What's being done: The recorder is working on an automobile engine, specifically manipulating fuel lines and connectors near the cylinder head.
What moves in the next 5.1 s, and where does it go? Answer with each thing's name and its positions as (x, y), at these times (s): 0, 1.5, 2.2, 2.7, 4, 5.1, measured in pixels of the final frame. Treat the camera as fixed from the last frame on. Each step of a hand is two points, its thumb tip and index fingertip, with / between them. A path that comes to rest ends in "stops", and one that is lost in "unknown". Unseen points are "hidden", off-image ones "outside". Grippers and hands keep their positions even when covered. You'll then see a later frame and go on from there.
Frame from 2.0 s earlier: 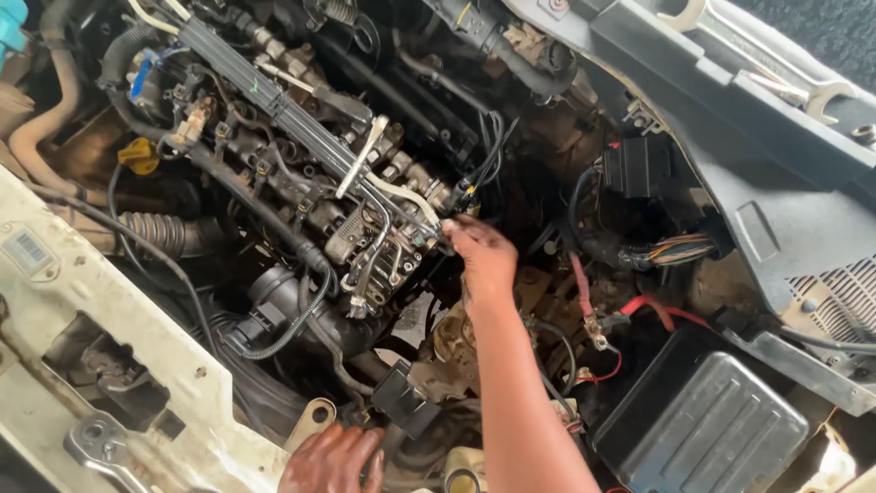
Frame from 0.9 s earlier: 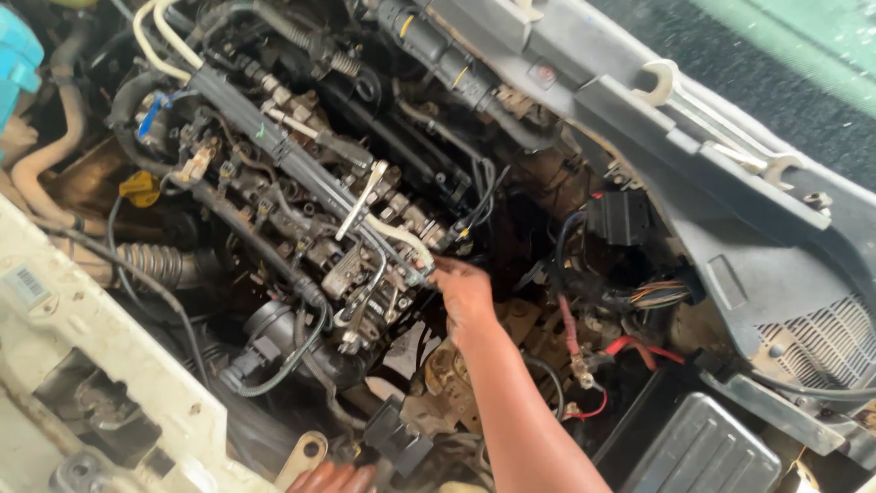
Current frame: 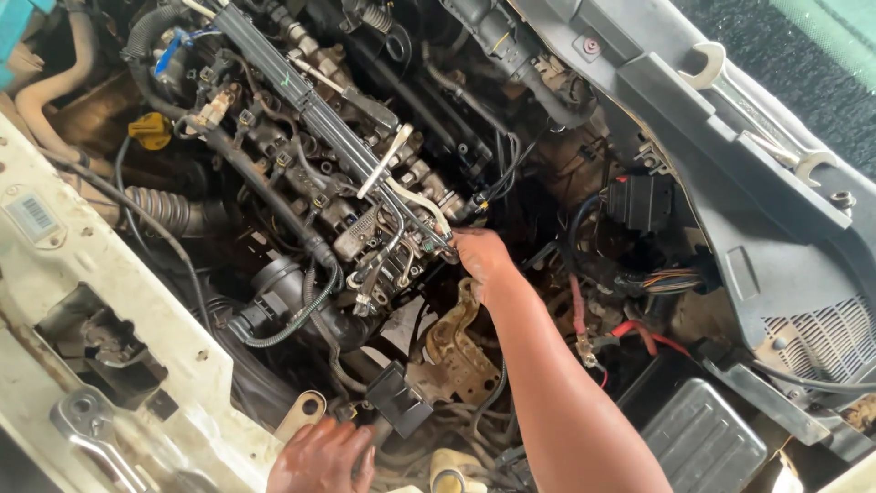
left hand: (365, 450)/(363, 428) (364, 446)/(359, 433) (359, 446)/(355, 430) (364, 450)/(362, 418) (380, 450)/(370, 433) (402, 443)/(397, 429)
right hand: (442, 237)/(442, 234) (436, 219)/(445, 251) (427, 212)/(436, 244) (453, 232)/(446, 245) outside (436, 254)/(440, 239)

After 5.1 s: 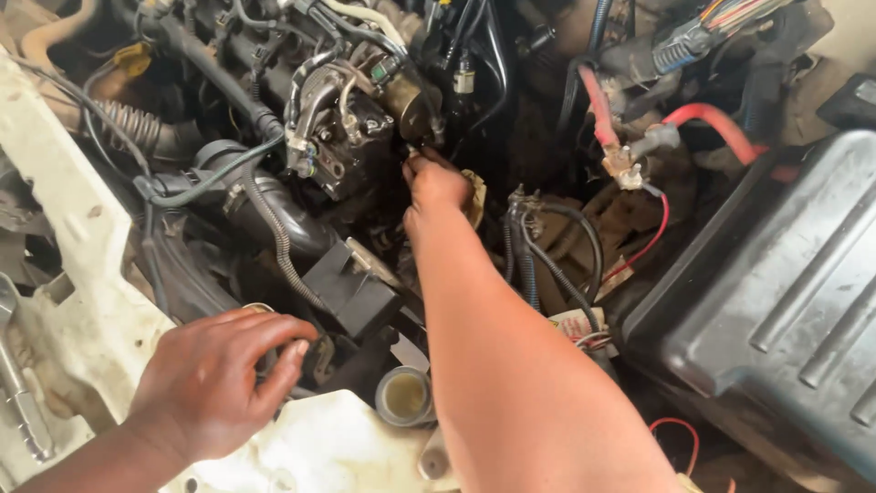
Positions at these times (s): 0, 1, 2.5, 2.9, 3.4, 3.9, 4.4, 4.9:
left hand: (308, 348)/(308, 331) (313, 352)/(321, 331) (288, 357)/(334, 327) outside outside outside outside (373, 476)/(368, 460)
right hand: (414, 159)/(420, 145) (404, 158)/(407, 134) (356, 375)/(356, 338) outside outside outside outside outside

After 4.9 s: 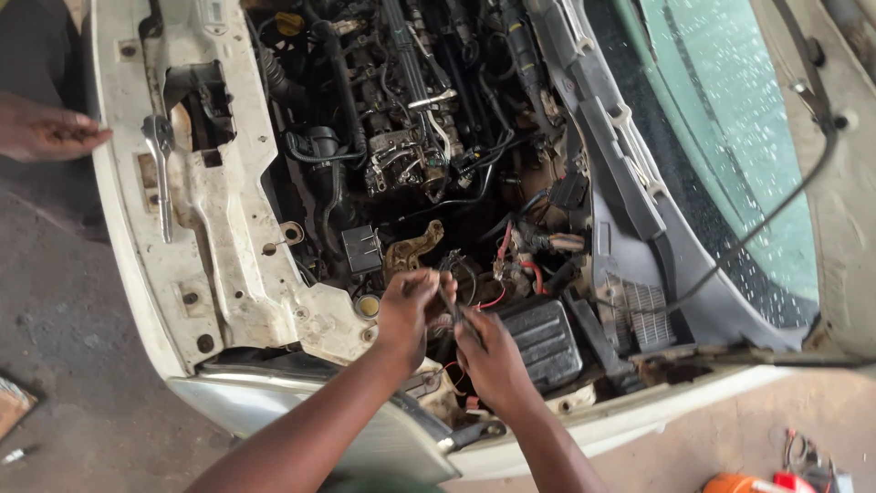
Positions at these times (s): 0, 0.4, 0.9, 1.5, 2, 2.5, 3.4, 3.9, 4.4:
socket extension with bit: (453, 310) (436, 218) (430, 204) (431, 213) (432, 210) (433, 204) (439, 210) (438, 212) (434, 205)
left hand: (433, 277)/(431, 273) (429, 195)/(427, 193) (419, 198)/(421, 194) (421, 207)/(428, 202) (428, 203)/(433, 195) (431, 201)/(432, 192) (433, 199)/(438, 204) stops
right hand: (457, 326)/(456, 314) (437, 230)/(433, 232) (437, 219)/(433, 219) (429, 216)/(427, 219) (431, 214)/(429, 213) (431, 209)/(430, 206) (440, 207)/(440, 206) (444, 208)/(446, 209) (435, 206)/(440, 204)

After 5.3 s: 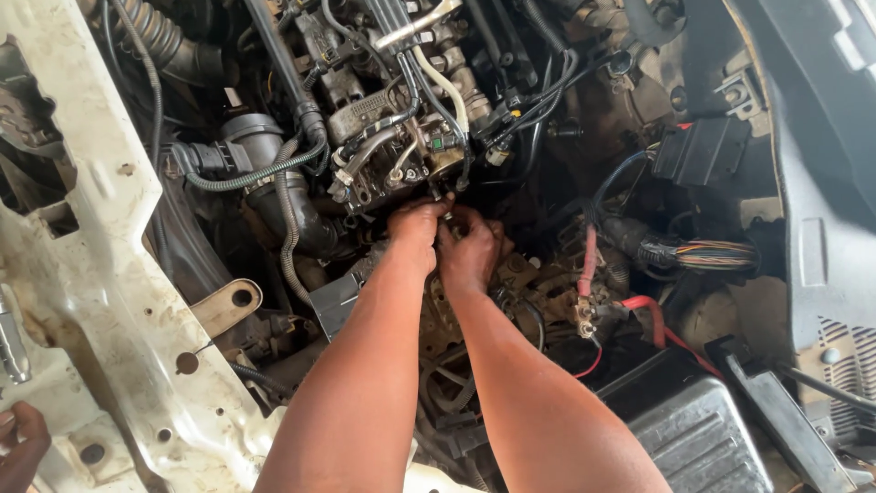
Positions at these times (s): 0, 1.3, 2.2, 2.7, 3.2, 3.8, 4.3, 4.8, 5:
socket extension with bit: (446, 216) (428, 210) (443, 203) (450, 203) (443, 201) (436, 197) (444, 194) stops
right hand: (440, 224)/(454, 210) (567, 364)/(551, 312) (571, 421)/(546, 361) (565, 419)/(547, 361) (569, 427)/(538, 369) (567, 425)/(537, 369) stops

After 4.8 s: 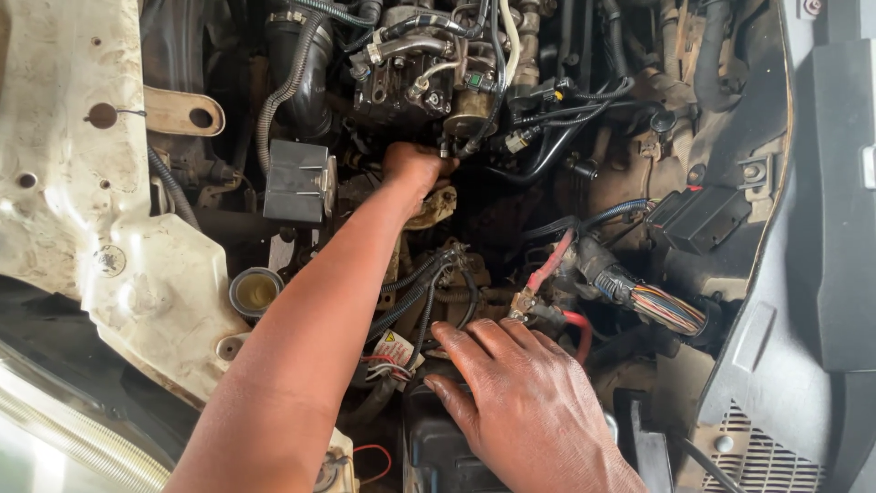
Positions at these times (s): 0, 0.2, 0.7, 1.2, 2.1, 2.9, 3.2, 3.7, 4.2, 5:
right hand: (435, 388)/(440, 322) (437, 388)/(441, 322) (438, 387)/(443, 323) (438, 386)/(443, 322) (437, 386)/(440, 321) (440, 385)/(442, 321) (440, 384)/(441, 321) (441, 383)/(443, 320) (441, 384)/(445, 319) (421, 402)/(437, 333)

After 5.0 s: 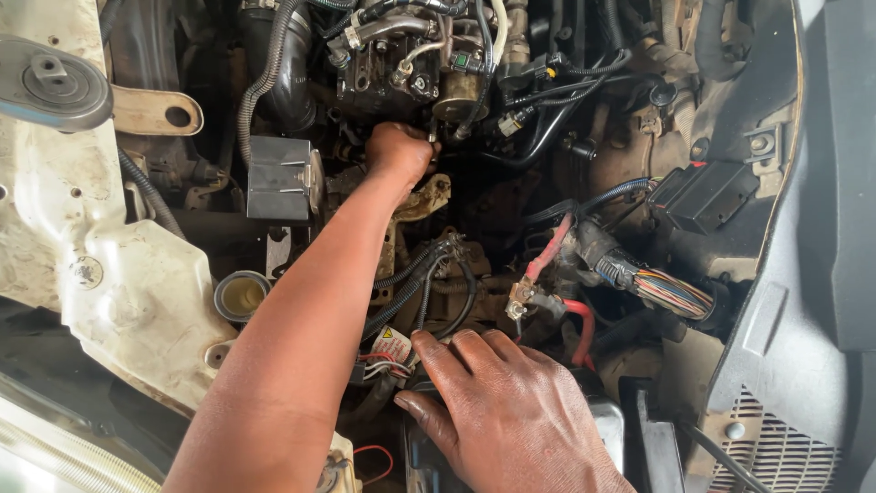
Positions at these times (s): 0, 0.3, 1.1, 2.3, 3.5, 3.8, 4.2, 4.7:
chrome ratchet wrench: (41, 79) (41, 79) (41, 79) (303, 158) (589, 250) (587, 248) (587, 236) (582, 242)
socket extension with bit: (433, 134) hidden hidden (447, 153) (478, 154) (478, 150) (477, 147) (467, 139)
left hand: (433, 149)/(430, 145) (416, 158)/(421, 157) (417, 162)/(418, 140) (265, 130)/(269, 147) (478, 161)/(489, 161) (484, 162)/(486, 159) (479, 161)/(493, 153) (478, 150)/(482, 148)
right hand: (406, 406)/(421, 334) (413, 409)/(429, 341) (637, 269)/(658, 239) (463, 146)/(435, 133) (591, 228)/(590, 234) (594, 227)/(596, 229) (602, 215)/(603, 223) (590, 224)/(598, 218)

